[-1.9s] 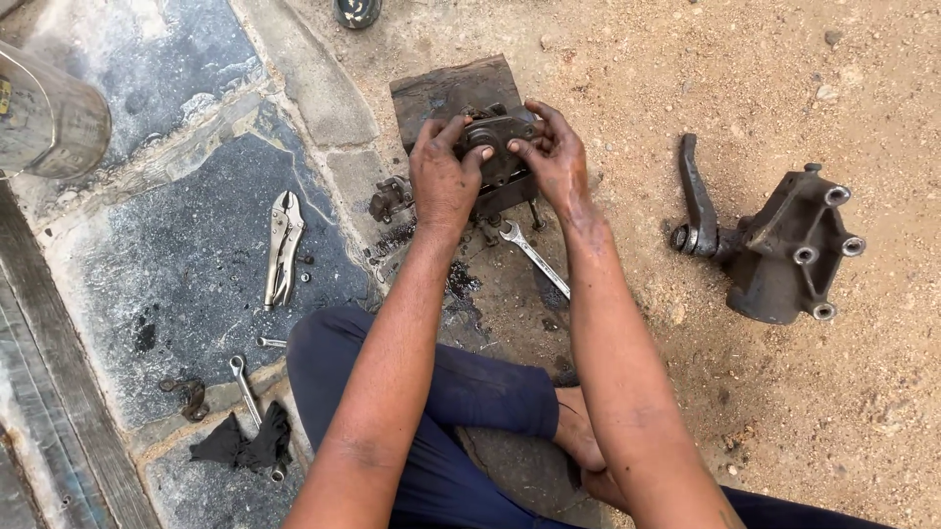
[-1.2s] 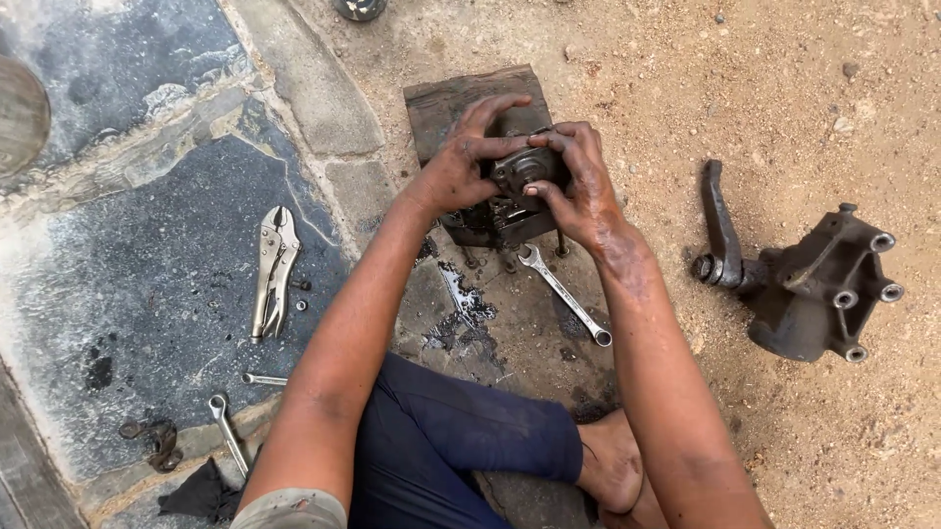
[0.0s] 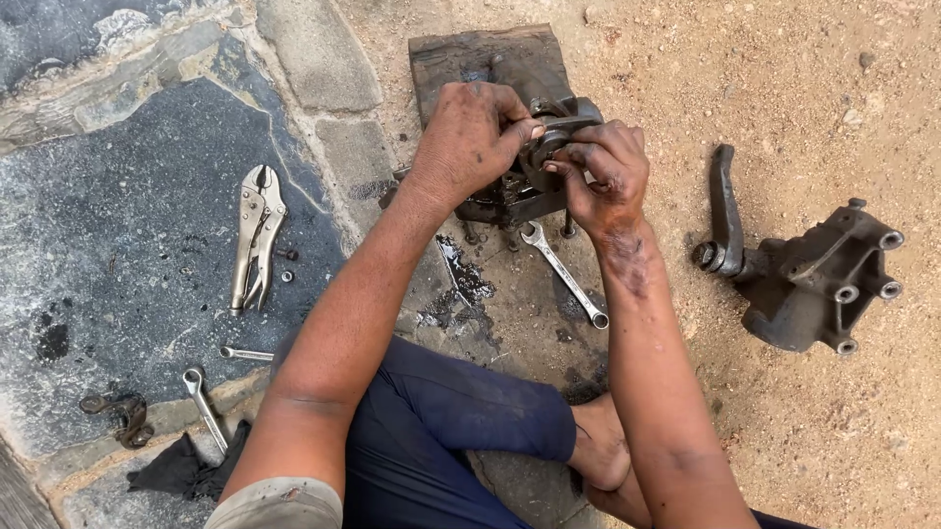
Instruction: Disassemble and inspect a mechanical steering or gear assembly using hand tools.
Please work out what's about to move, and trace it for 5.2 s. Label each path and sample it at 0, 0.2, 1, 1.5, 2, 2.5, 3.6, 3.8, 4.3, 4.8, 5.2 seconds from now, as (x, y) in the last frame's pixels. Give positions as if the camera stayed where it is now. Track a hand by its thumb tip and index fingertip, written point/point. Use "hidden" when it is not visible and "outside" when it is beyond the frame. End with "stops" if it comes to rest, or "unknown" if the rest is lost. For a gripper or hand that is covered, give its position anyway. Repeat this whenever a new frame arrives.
dark metal gearbox cover plate: (563, 137) (564, 122) (537, 136) (536, 142) (527, 158) stops
silver locking pliers: (257, 232) (257, 232) (257, 232) (257, 232) (257, 232) (257, 232) (257, 232) (257, 232) (257, 232) (257, 232) (226, 224)
black rag: (188, 467) (188, 467) (188, 467) (188, 467) (188, 467) (171, 512) (495, 250) (465, 235) (507, 266) (321, 329) (161, 384)
left hand: (537, 126)/(522, 123) (527, 135)/(513, 141) (526, 186)/(514, 195) (507, 169)/(504, 169) (438, 200)/(419, 175) (195, 523)/(179, 493) (523, 253)/(517, 219) (475, 233)/(482, 218) (507, 269)/(515, 249) (198, 330)/(189, 323) (246, 276)/(199, 251)
right hand: (549, 162)/(562, 156) (550, 157)/(561, 154) (561, 173)/(574, 166) (557, 173)/(572, 167) (532, 247)/(540, 237) (491, 252)/(466, 256) (578, 281)/(512, 234) (563, 305)/(494, 248) (499, 323)/(487, 306) (484, 330)/(464, 314) (467, 336)/(448, 318)

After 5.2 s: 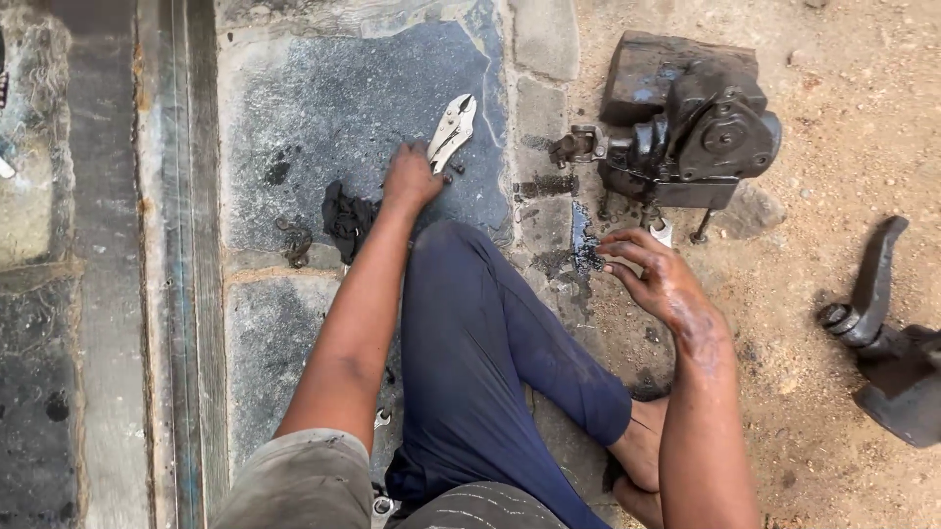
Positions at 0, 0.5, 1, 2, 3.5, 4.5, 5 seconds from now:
silver locking pliers: (450, 134) (505, 105) (764, 220) (742, 226) (740, 224) (734, 224) (726, 225)
left hand: (443, 179)/(421, 149) (522, 177)/(507, 151) (782, 268)/(776, 250) (779, 256)/(768, 235) (756, 253)/(777, 233) (775, 256)/(796, 249) (768, 281)/(784, 258)
right hand: (606, 271)/(596, 250) (600, 263)/(603, 206) (763, 304)/(762, 245) (802, 261)/(778, 238) (839, 261)/(803, 234) (791, 203)/(788, 184) (743, 158)/(747, 149)

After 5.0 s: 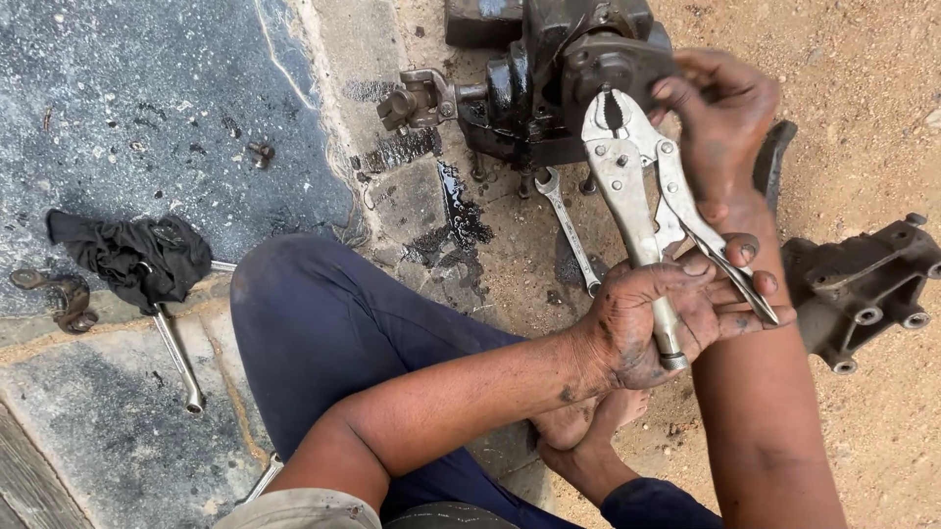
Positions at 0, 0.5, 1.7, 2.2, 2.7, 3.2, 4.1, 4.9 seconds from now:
dark metal gearbox cover plate: (615, 71) hidden hidden (583, 76) (604, 95) (625, 89) (666, 78) (649, 110)
silver locking pliers: (641, 191) (633, 192) (638, 202) (637, 208) (640, 211) (654, 200) (659, 207) (637, 244)
left hand: (694, 284)/(711, 245) (677, 284)/(709, 240) (687, 303)/(717, 261) (678, 306)/(707, 266) (679, 316)/(707, 270) (676, 309)/(716, 261) (685, 320)/(718, 274) (665, 319)/(682, 275)

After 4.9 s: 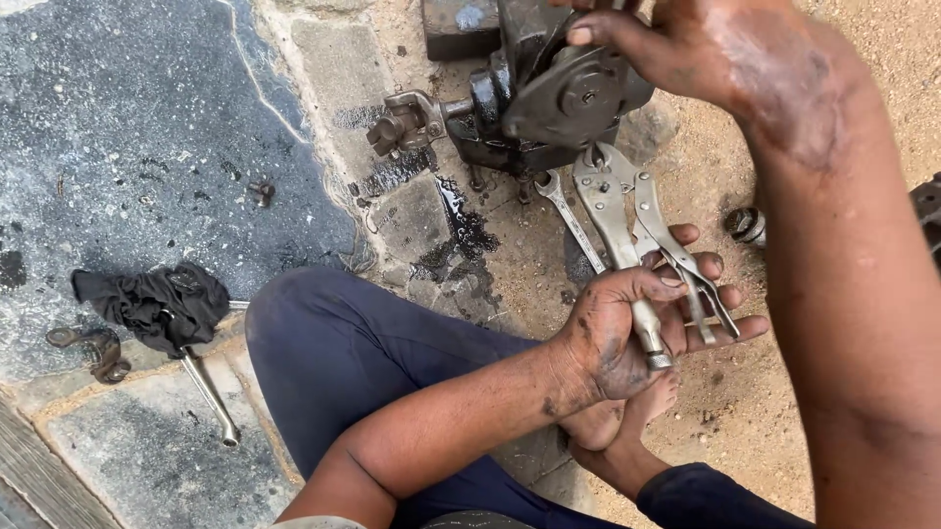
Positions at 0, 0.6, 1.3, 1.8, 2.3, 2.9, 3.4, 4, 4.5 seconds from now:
dark metal gearbox cover plate: (602, 73) (582, 96) (609, 111) (623, 106) (607, 107) (597, 111) (629, 115) (640, 77) (632, 73)
silver locking pliers: (625, 223) (539, 279) (369, 256) (429, 265) stops
left hand: (672, 296)/(686, 247) (581, 323)/(578, 260) (403, 255)/(380, 235) (596, 113)/(581, 28) (552, 119)/(604, 42) (536, 120)/(594, 74) (607, 122)/(603, 52) (609, 117)/(596, 43) (601, 52)/(565, 55)

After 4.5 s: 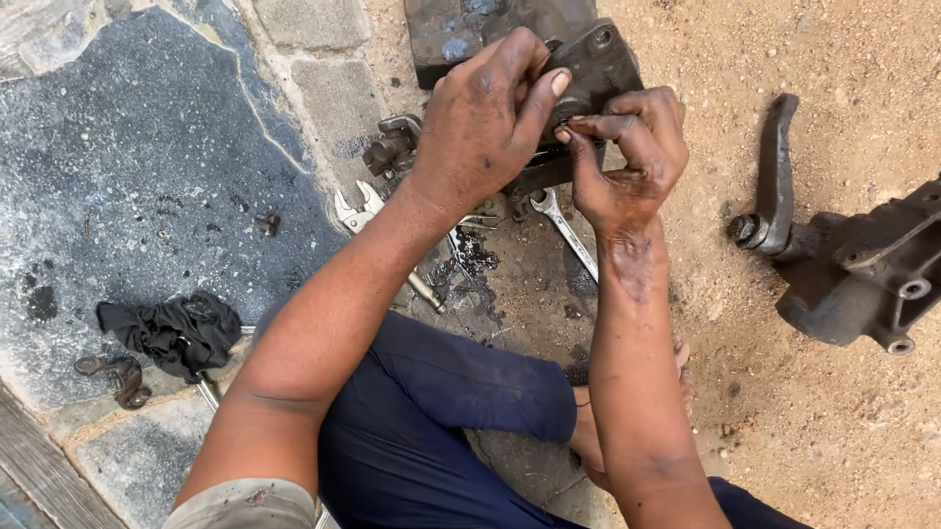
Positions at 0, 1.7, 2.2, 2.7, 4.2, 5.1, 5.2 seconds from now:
dark metal gearbox cover plate: (588, 88) (587, 114) (577, 93) stops
silver locking pliers: (370, 220) (370, 220) (370, 220) (370, 220) (370, 220) (442, 292) (487, 311)
black rag: (174, 331) (174, 331) (147, 326) (359, 380) (115, 260) (161, 309) (161, 309)
left hand: (562, 72)/(532, 76) (548, 71)/(543, 43) (198, 288)/(120, 264) (357, 340)/(341, 281) (54, 231)/(75, 233) (406, 220)/(408, 190) (445, 235)/(445, 192)
right hand: (555, 128)/(580, 130) (466, 271)/(466, 247) (496, 253)/(491, 237) (517, 323)/(415, 258) (388, 317)/(374, 266) (433, 287)/(448, 188) (477, 294)/(482, 190)

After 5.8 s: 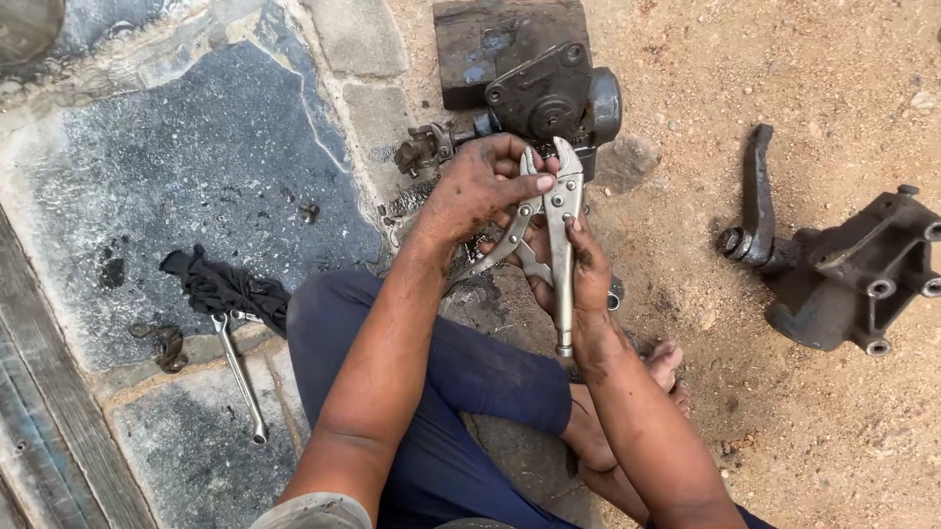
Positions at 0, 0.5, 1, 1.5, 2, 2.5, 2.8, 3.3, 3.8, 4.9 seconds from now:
dark metal gearbox cover plate: (544, 97) (544, 97) (544, 97) (544, 97) (544, 97) (539, 80) (549, 103) (564, 96) (571, 84) (555, 90)
silver locking pliers: (550, 220) (535, 151) (539, 152) (530, 157) (526, 154) (536, 155) (546, 156) (540, 159) (543, 152) (550, 157)
left hand: (548, 182)/(539, 165) (557, 183)/(534, 140) (551, 184)/(539, 157) (535, 192)/(531, 156) (536, 178)/(527, 145) (537, 57)/(538, 34) (483, 177)/(482, 176) (529, 94)/(523, 94) (538, 74)/(536, 47) (528, 88)/(536, 47)
right hand: (572, 219)/(543, 169) (562, 252)/(523, 206) (560, 275)/(514, 207) (564, 254)/(508, 210) (566, 241)/(518, 201) (575, 226)/(528, 183) (579, 227)/(531, 179) (574, 233)/(529, 187) stops

